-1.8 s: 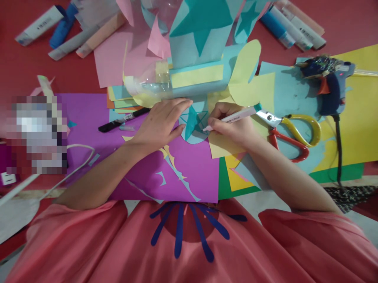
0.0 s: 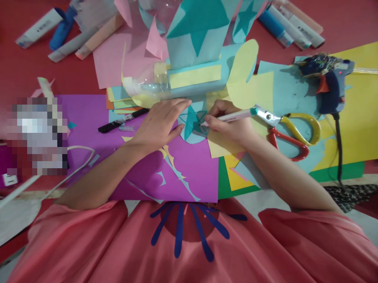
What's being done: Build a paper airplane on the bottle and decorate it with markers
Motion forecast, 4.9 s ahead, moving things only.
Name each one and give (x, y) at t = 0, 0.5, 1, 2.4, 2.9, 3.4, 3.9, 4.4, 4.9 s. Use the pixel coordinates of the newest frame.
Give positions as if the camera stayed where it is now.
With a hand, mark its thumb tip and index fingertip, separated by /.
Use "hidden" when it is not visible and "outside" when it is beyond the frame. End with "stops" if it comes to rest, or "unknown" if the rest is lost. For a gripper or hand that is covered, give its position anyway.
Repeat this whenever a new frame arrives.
white marker with teal end: (232, 116) (238, 113) (233, 116) (233, 115) (234, 115) (233, 115) (242, 110) (230, 110) (230, 110)
right hand: (202, 118)/(215, 123) (207, 119)/(222, 124) (204, 118)/(218, 122) (208, 126)/(220, 128) (204, 120)/(216, 126) (207, 124)/(218, 128) (211, 115)/(221, 122) (200, 110)/(208, 116) (200, 112)/(210, 116)

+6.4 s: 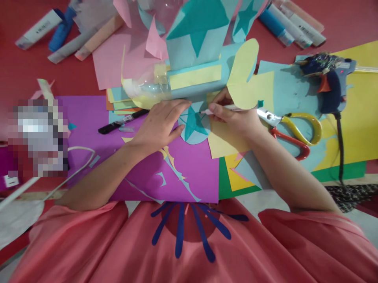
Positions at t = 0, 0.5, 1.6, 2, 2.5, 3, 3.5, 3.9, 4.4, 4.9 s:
white marker with teal end: (232, 108) (233, 110) (233, 108) (234, 109) (233, 109) (237, 108) (235, 108) (235, 108) (241, 107) (239, 107)
right hand: (202, 107)/(213, 114) (201, 112)/(214, 118) (206, 108)/(215, 113) (205, 111)/(216, 115) (206, 108)/(214, 114) (211, 108)/(218, 113) (210, 110)/(216, 114) (211, 108)/(217, 113) (213, 107)/(222, 113) (213, 108)/(222, 113)

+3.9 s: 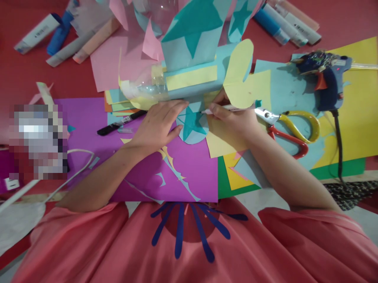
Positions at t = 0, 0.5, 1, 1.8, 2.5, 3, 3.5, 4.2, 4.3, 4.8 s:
white marker with teal end: (232, 108) (238, 106) (236, 106) (234, 108) (235, 107) (217, 114) (207, 117) stops
right hand: (208, 108)/(214, 113) (210, 107)/(219, 113) (210, 108)/(219, 112) (211, 109)/(218, 112) (211, 106)/(220, 113) (193, 117)/(193, 117) (186, 120)/(188, 120) stops

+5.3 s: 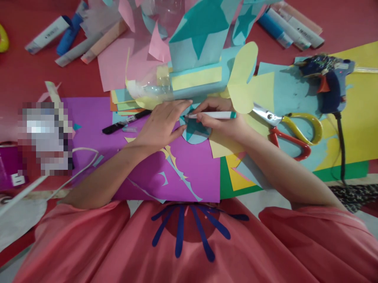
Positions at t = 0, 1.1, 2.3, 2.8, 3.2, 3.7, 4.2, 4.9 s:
right hand: (192, 117)/(194, 120) (194, 117)/(198, 122) (195, 113)/(202, 120) (196, 112)/(204, 121) (196, 114)/(204, 121) (197, 110)/(206, 120) (196, 115)/(203, 122) (194, 116)/(205, 124)

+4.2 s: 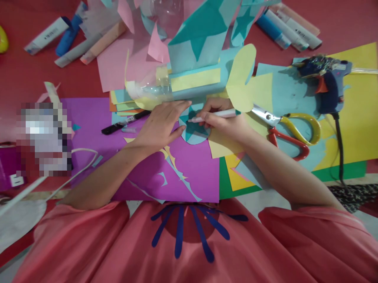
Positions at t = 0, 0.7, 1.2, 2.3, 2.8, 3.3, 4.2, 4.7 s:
white marker with teal end: (217, 115) (216, 116) (342, 96) (210, 130) (294, 81) (241, 91) (268, 76) (325, 70)
bottle airplane with blue and yellow paper: (193, 81) (193, 81) (193, 79) (159, 72) (180, 85) (200, 96) (202, 84) (206, 92)
left hand: (182, 126)/(192, 105) (183, 125)/(191, 105) (181, 125)/(190, 104) (188, 121)/(165, 81) unknown
right hand: (195, 115)/(202, 123) (193, 116)/(204, 124) outside/(300, 80) (193, 136)/(189, 122) (273, 84)/(297, 47) (218, 97)/(220, 71) (254, 78)/(250, 58) (231, 88)/(223, 87)

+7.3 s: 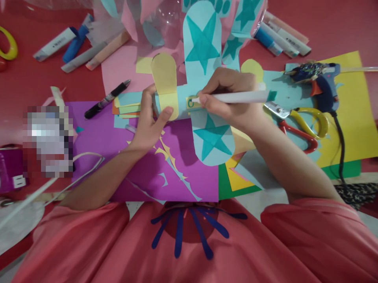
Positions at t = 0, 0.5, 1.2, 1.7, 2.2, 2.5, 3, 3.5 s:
white marker with teal end: (236, 97) (244, 97) (239, 99) (244, 97) (245, 93) (279, 78) (253, 89) (250, 93)
right hand: (193, 97)/(207, 103) (196, 104)/(212, 103) (197, 104)/(207, 107) (196, 107)/(217, 108) (195, 100)/(214, 101) (213, 94)/(227, 90) (202, 102)/(222, 102) (201, 107)/(216, 105)

